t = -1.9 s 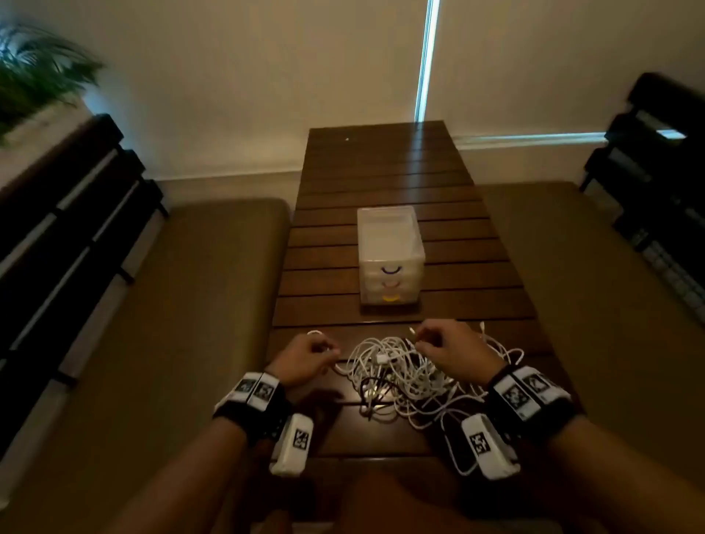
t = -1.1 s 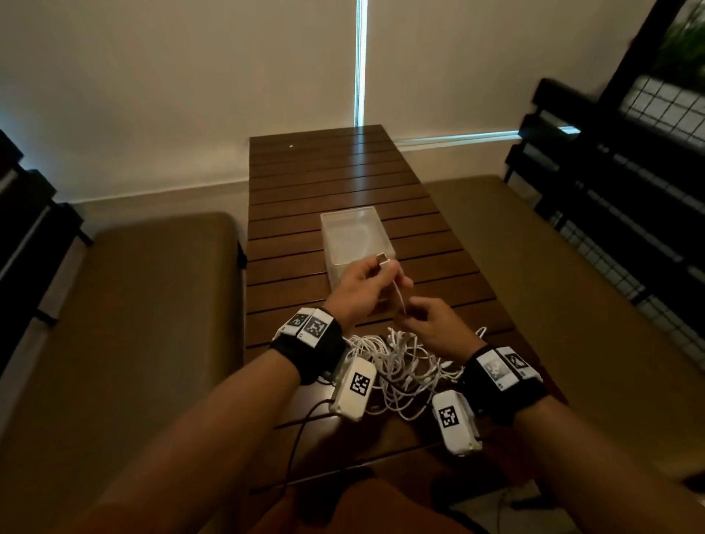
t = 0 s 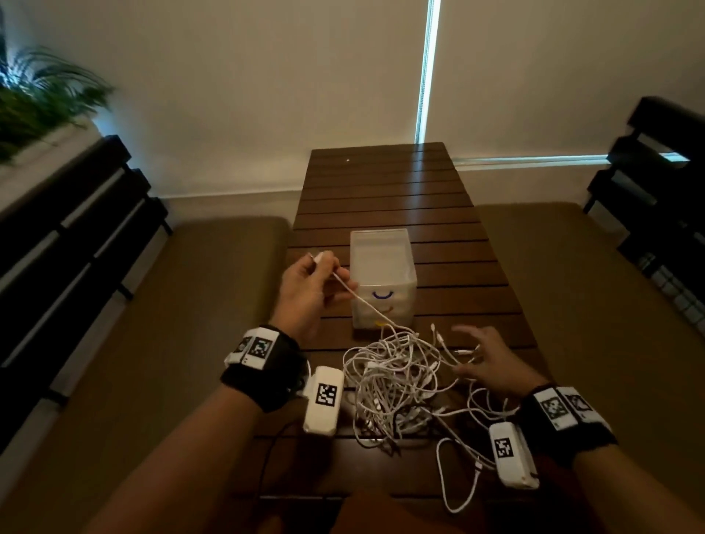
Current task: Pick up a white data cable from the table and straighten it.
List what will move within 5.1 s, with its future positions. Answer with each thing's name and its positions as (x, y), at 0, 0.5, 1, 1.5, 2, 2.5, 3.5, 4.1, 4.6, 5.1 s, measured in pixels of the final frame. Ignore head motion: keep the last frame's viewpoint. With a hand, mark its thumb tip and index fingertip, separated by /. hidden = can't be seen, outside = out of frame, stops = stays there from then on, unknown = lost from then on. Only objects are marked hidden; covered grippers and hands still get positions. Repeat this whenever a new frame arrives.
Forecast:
white data cable: (363, 301) (341, 327) (389, 319) (387, 320) (344, 317) (348, 316) (328, 291) (391, 316) (270, 284) (244, 266)
tangled bunch of white cables: (394, 380) (388, 382) (392, 372) (393, 369) (380, 372) (380, 367) (389, 372) (404, 372) (390, 359) (378, 352)
left hand: (328, 254)/(338, 264) (336, 254)/(336, 265) (406, 320)/(410, 315) (400, 322)/(404, 322) (376, 304)/(381, 317) (326, 299)/(336, 309) (367, 266)/(380, 272) (418, 342)/(423, 334) (368, 303)/(375, 312) (322, 280)/(326, 291)
right hand: (451, 369)/(446, 338) (392, 339)/(388, 341) (393, 313)/(387, 304) (396, 310)/(389, 305) (379, 349)/(388, 347) (439, 346)/(444, 357) (391, 327)/(388, 338) (411, 291)/(396, 288) (410, 338)/(410, 343) (431, 350)/(435, 355)

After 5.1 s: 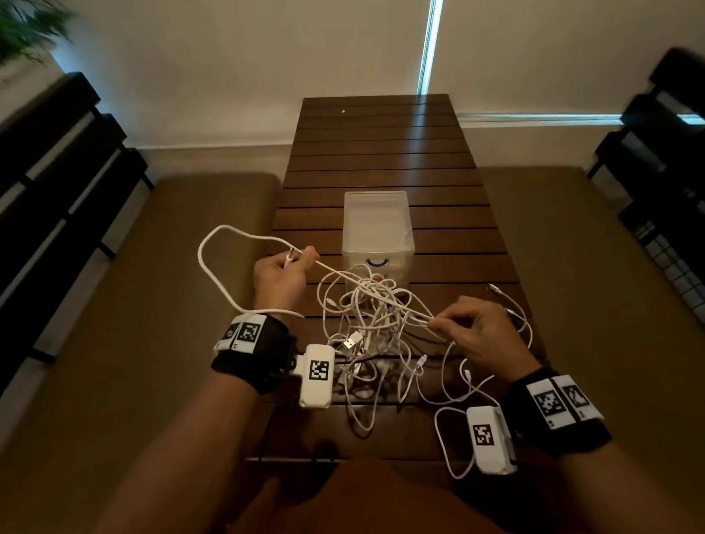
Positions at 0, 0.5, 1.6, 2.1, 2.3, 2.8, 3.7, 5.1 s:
white data cable: (226, 229) (282, 224) (406, 249) (471, 300) (497, 287) (502, 286) (547, 324) (545, 258)
tangled bunch of white cables: (372, 325) (373, 337) (387, 332) (393, 359) (402, 333) (403, 327) (405, 344) (393, 355)
left hand: (313, 246)/(317, 258) (393, 263)/(391, 277) (364, 293)/(357, 282) (408, 320)/(397, 311) (380, 285)/(374, 294) (376, 292)/(371, 280) (397, 298)/(384, 294) (377, 305)/(371, 321)
right hand: (427, 322)/(431, 328) (371, 299)/(365, 296) (408, 273)/(405, 269) (436, 256)/(426, 257) (462, 244)/(453, 244) (442, 234)/(434, 234) (411, 289)/(407, 291) (486, 217)/(494, 203)

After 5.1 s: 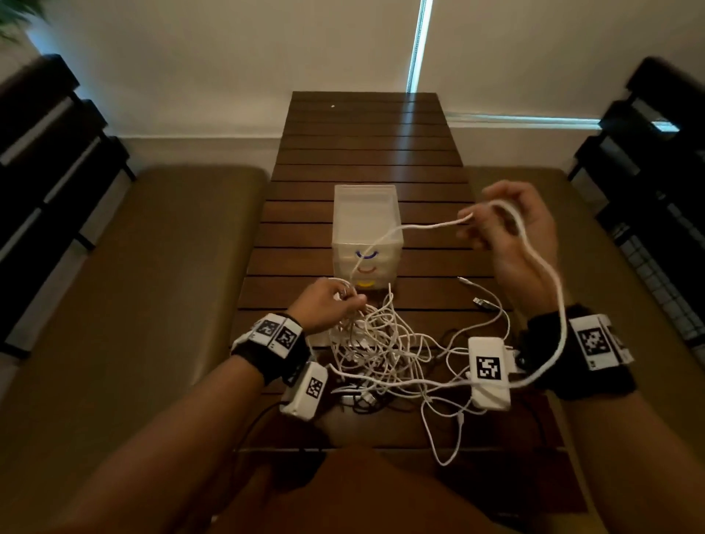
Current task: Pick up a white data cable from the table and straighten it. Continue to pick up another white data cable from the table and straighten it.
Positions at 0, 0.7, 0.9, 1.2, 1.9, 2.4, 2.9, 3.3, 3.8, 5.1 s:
white data cable: (529, 248) (395, 261) (497, 376) (478, 459) (616, 421) (567, 491) (448, 436) (359, 419) (360, 404) (388, 400)
tangled bunch of white cables: (380, 347) (360, 354) (360, 354) (360, 354) (360, 354) (360, 354) (360, 354) (360, 354) (360, 354) (365, 338)
left hand: (366, 296)/(360, 312) (364, 279)/(366, 297) (379, 284)/(394, 285) (522, 275)/(549, 286) (605, 237)/(628, 263) (600, 330)/(620, 364) (375, 259)/(393, 277) (305, 304)/(319, 307) (319, 318)/(332, 325) (374, 351)/(375, 340)
right hand: (474, 206)/(482, 193) (410, 255)/(399, 265) (515, 284)/(502, 291) (610, 430)/(644, 432) (659, 506)/outside (593, 458)/(590, 430) (462, 417)/(472, 445) (412, 376)/(409, 382) (370, 396)/(386, 392) (385, 333)/(378, 334)

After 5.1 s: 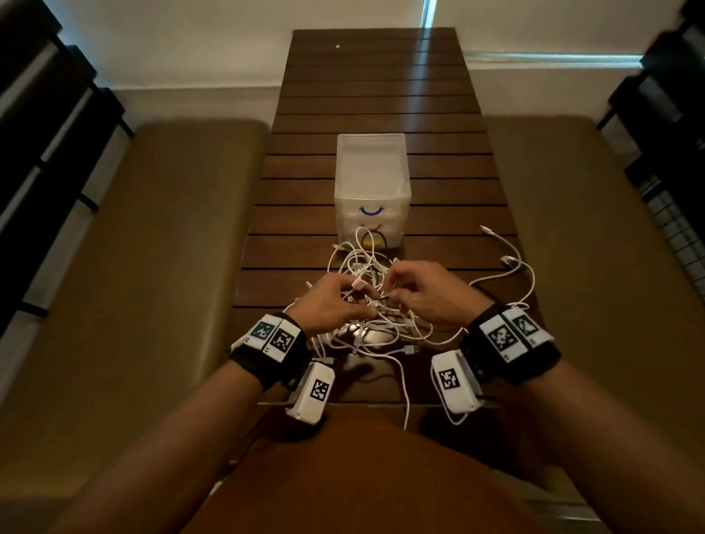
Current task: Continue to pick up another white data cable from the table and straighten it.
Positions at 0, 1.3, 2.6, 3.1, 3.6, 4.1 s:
white data cable: (391, 359) (388, 358) (405, 351) (395, 353) (406, 353) (411, 378)
white data cable: (386, 295) (356, 258) (412, 265) (337, 254) (360, 256) (454, 264)
left hand: (377, 310)/(379, 299) (327, 248)/(349, 253) (361, 245)/(370, 228) (378, 227)/(389, 240) (373, 249)/(381, 228) (382, 239)/(388, 250)
right hand: (389, 292)/(381, 293) (363, 263)/(347, 249) (381, 244)/(381, 260) (376, 261)/(370, 222) (379, 249)/(369, 245) (368, 249)/(368, 206)

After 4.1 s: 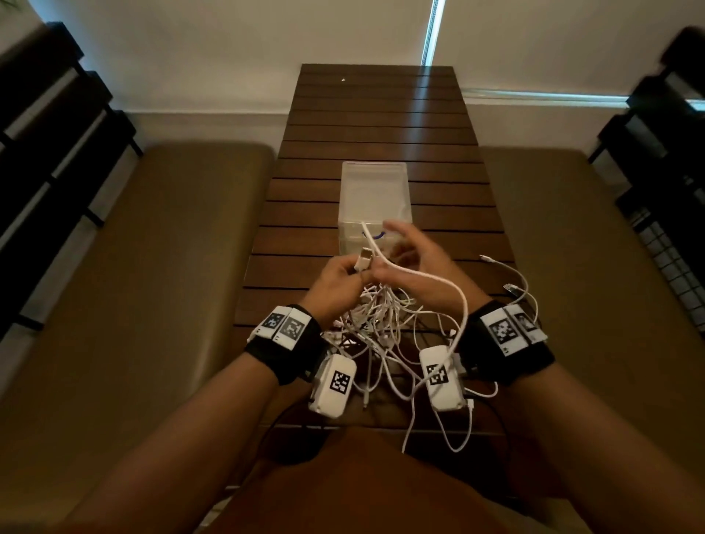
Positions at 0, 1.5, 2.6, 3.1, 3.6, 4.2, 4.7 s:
white data cable: (412, 402) (467, 464) (564, 475) (582, 431) (510, 400) (372, 395) (383, 384)
white data cable: (454, 288) (510, 466) (573, 492) (592, 441) (515, 400) (382, 399) (394, 395)
tangled bunch of white cables: (380, 317) (399, 314) stops
left hand: (385, 263)/(391, 273) (513, 358)/(524, 357) (660, 379)/(657, 407) (665, 337)/(678, 360) (486, 255)/(480, 290) (296, 245)/(296, 272) (319, 249)/(315, 281)
right hand: (371, 272)/(372, 231) (612, 461)/(607, 450) outside (544, 441)/(539, 462) (533, 405)/(539, 451) (409, 340)/(396, 342) (398, 347)/(398, 342)

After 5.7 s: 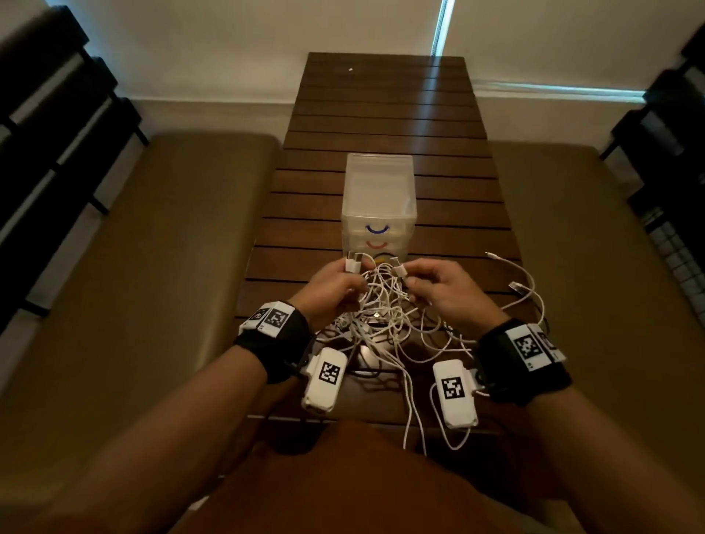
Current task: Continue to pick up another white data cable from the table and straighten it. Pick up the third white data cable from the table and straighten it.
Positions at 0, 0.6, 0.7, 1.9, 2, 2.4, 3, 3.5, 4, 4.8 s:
white data cable: (405, 394) (408, 440) (408, 442) (413, 386) (417, 398) (348, 392) (377, 397) (407, 398) (374, 400) (414, 399)
white data cable: (414, 402) (428, 445) (428, 445) (422, 398) (427, 433) (360, 396) (386, 402) (424, 406) (382, 408) (428, 410)
white data cable: (403, 280) (390, 290) (387, 293) (395, 282) (348, 288) (238, 281) (253, 277) (408, 286) (389, 342) (530, 293)
tangled bunch of white cables: (380, 314) (380, 314) (380, 314) (386, 318) (381, 318) (363, 307) (362, 313) (395, 313) (370, 308) (399, 313)
left hand: (366, 288)/(376, 272) (384, 260)/(388, 265) (383, 263)/(385, 268) (399, 285)/(390, 303) (397, 281)/(389, 295) (298, 253)/(311, 263) (329, 236)/(351, 241) (399, 302)/(401, 307) (350, 248)/(362, 250) (403, 290)/(401, 298)
right hand: (405, 281)/(390, 273) (382, 273)/(383, 269) (379, 274)/(380, 271) (386, 271)/(387, 259) (375, 283)/(377, 257) (369, 351)/(366, 308) (364, 294)/(360, 303) (391, 231)/(379, 232) (396, 332)/(393, 304) (392, 239)/(382, 229)

